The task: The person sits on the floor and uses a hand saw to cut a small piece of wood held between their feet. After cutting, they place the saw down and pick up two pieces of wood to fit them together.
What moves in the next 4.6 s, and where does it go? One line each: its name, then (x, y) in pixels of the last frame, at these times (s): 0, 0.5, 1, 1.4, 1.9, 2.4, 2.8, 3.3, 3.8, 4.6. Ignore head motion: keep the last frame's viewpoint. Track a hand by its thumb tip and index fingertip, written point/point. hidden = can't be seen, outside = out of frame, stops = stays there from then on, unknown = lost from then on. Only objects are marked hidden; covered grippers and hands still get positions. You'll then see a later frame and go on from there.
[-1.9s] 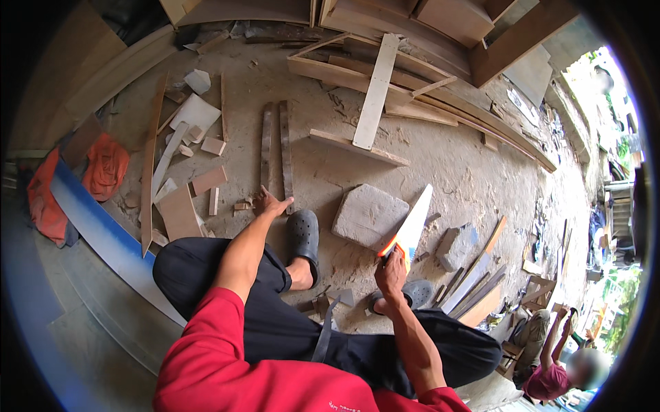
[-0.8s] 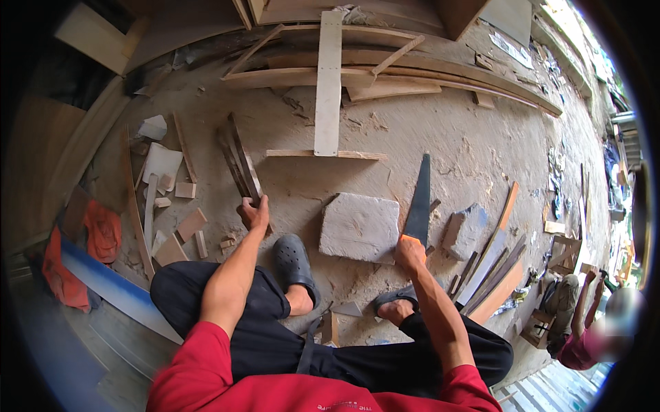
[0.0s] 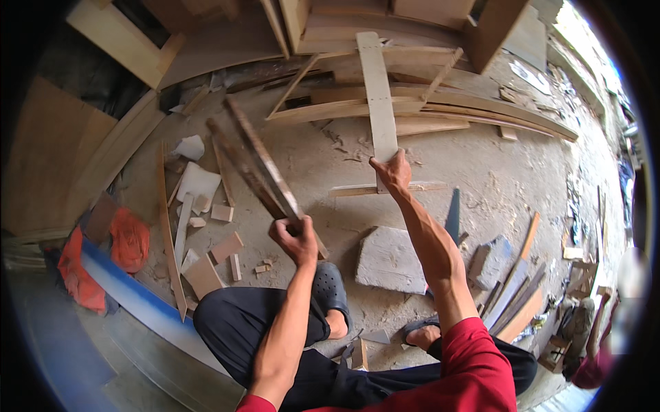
wooden frame with white slat: (381, 105) (403, 193) (406, 224) (401, 232) (388, 235) (393, 243) (385, 250) stops
dark wooden strip: (247, 173) (221, 176) (295, 197) (315, 209) (316, 219) (348, 215) (362, 229) (352, 226) (352, 222) (349, 218)
dark wooden strip: (270, 171) (249, 174) (323, 209) (340, 221) (340, 232) (372, 225) (382, 230) (404, 230) (394, 227) (393, 225)
left hand: (306, 217)/(290, 222) (290, 235)/(274, 237) (333, 271)/(316, 270) (345, 276)/(330, 275) (344, 284)/(329, 282) (376, 278)/(360, 273) (376, 276)/(369, 270) (359, 274)/(360, 265) (361, 271)/(350, 253) (360, 270)/(346, 260)
right hand: (372, 160)/(395, 155) (383, 246)/(405, 240) (383, 265)/(403, 261) (376, 271)/(395, 267) (363, 273)/(385, 259) (380, 279)/(372, 276) (379, 299)/(383, 281) (391, 295)/(397, 279) (388, 291)/(399, 274) (390, 289)/(398, 282)

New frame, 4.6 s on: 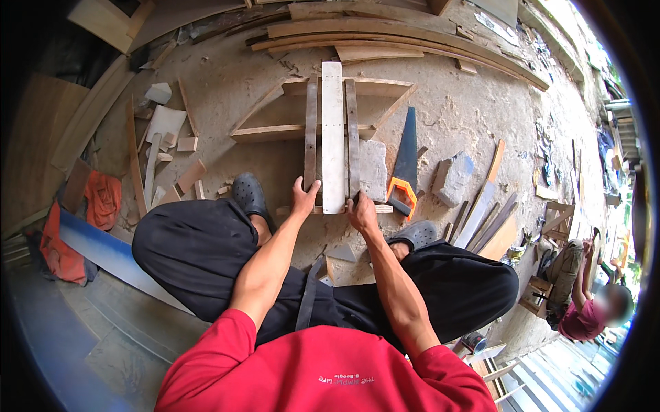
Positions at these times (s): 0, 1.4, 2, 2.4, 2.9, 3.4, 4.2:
dark wooden strip: (310, 136) (315, 146) (312, 143) (323, 145) (314, 144) stops
dark wooden strip: (353, 140) (359, 145) (355, 141) (365, 145) (359, 143) stops
left hand: (322, 182)/(308, 177) (314, 217)/(306, 178) (317, 198)/(298, 178) (319, 183)/(316, 181) (315, 185)/(306, 182) unknown
right hand: (352, 201)/(361, 195) (354, 216)/(367, 183) (353, 203)/(370, 181) (356, 201)/(362, 188) (358, 198)/(360, 193) (357, 198)/(361, 189) (357, 199)/(363, 187)

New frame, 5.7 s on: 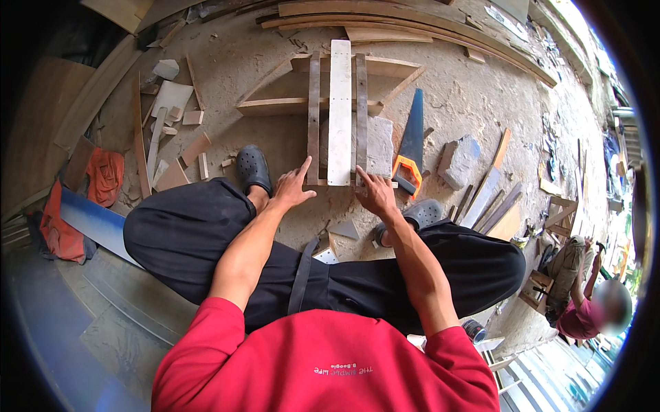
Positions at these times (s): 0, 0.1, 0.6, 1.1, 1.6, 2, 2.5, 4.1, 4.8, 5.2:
left hand: (312, 192)/(308, 155) (312, 190)/(313, 158) (310, 188)/(317, 167) (308, 187)/(315, 169) (307, 187)/(315, 168) (307, 187)/(315, 169) (311, 188)/(314, 168) (321, 163)/(303, 140) (321, 157)/(303, 154) (320, 156)/(303, 153)
right hand: (359, 193)/(359, 165) (358, 193)/(357, 167) (361, 185)/(355, 167) (360, 185)/(356, 168) (362, 187)/(357, 168) (362, 187)/(357, 168) (361, 186)/(357, 166) (353, 171)/(371, 156) stops

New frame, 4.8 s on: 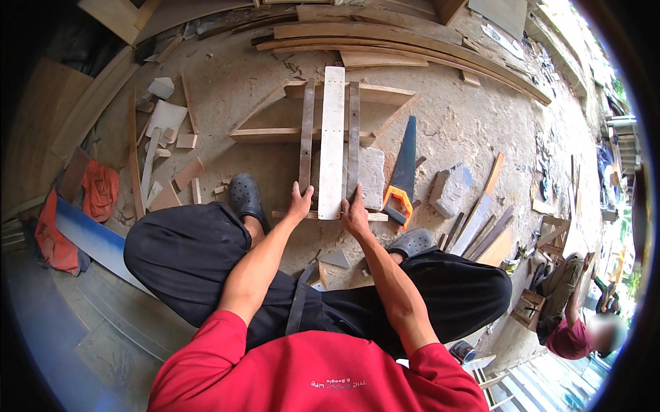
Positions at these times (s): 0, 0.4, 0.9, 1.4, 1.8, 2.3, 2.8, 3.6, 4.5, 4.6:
dark wooden strip: (306, 140) (304, 140) (307, 141) (348, 147) (350, 147) (350, 151) (356, 145) (354, 145) stops
dark wooden strip: (354, 142) (352, 141) (358, 143) (362, 135) (327, 143) (320, 163) (305, 151) stops
left hand: (312, 186)/(294, 181) (311, 186)/(295, 181) (315, 183)/(296, 180) (345, 187)/(333, 171) (348, 187)/(336, 185) (333, 191)/(320, 192) (315, 184)/(294, 178) (318, 181)/(296, 174) (316, 190)/(295, 172) (313, 201)/(291, 177)
right hand: (344, 201)/(361, 185) (342, 201)/(360, 185) (350, 200)/(367, 184) (346, 207)/(363, 190) (345, 212)/(350, 194) (345, 195)/(351, 185) (350, 198)/(362, 187) stops

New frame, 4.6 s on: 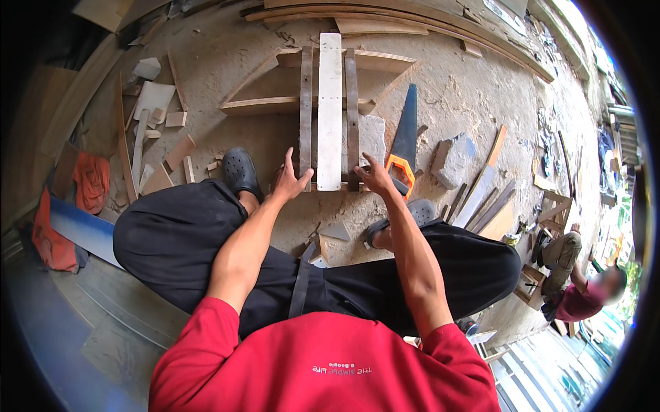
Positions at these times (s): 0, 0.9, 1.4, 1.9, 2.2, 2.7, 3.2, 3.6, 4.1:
left hand: (312, 172)/(288, 148) (305, 190)/(292, 154) (305, 190)/(293, 153) (308, 190)/(298, 151) (305, 190)/(298, 152) (307, 191)/(296, 151) (314, 167)/(305, 156) (315, 159)/(298, 154) (315, 159)/(292, 155)
right hand: (355, 168)/(364, 154) (342, 170)/(355, 168) (343, 169)/(355, 164) (350, 195)/(349, 166) (350, 190)/(344, 170) (348, 191)/(348, 168) (349, 178)/(365, 162) (344, 175)/(362, 153) (343, 175)/(363, 155)

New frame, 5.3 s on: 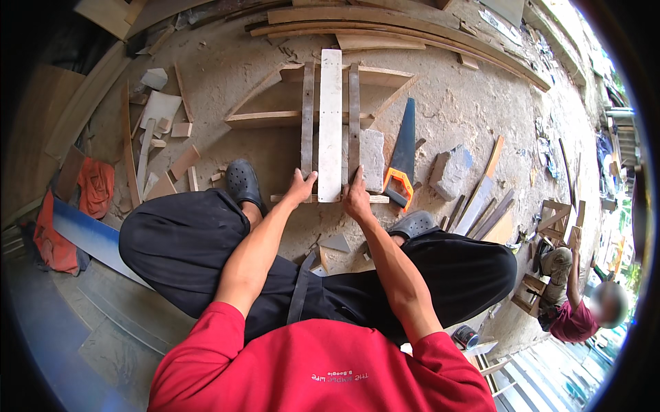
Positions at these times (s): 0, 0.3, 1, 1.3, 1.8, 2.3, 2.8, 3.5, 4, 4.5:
left hand: (317, 172)/(297, 168) (303, 171)/(295, 167) (310, 203)/(309, 174) (307, 202)/(310, 174) (304, 201)/(308, 172) (304, 201)/(307, 174) (304, 202)/(306, 174) (306, 202)/(306, 173) (310, 196)/(292, 180) (307, 198)/(291, 178)
right hand: (346, 187)/(365, 167) (349, 185)/(367, 169) (350, 201)/(351, 181) (356, 200)/(344, 183) (356, 199)/(345, 187) (354, 198)/(345, 188) (353, 199)/(344, 188) (352, 201)/(345, 186) (348, 195)/(362, 178) (347, 197)/(357, 181)

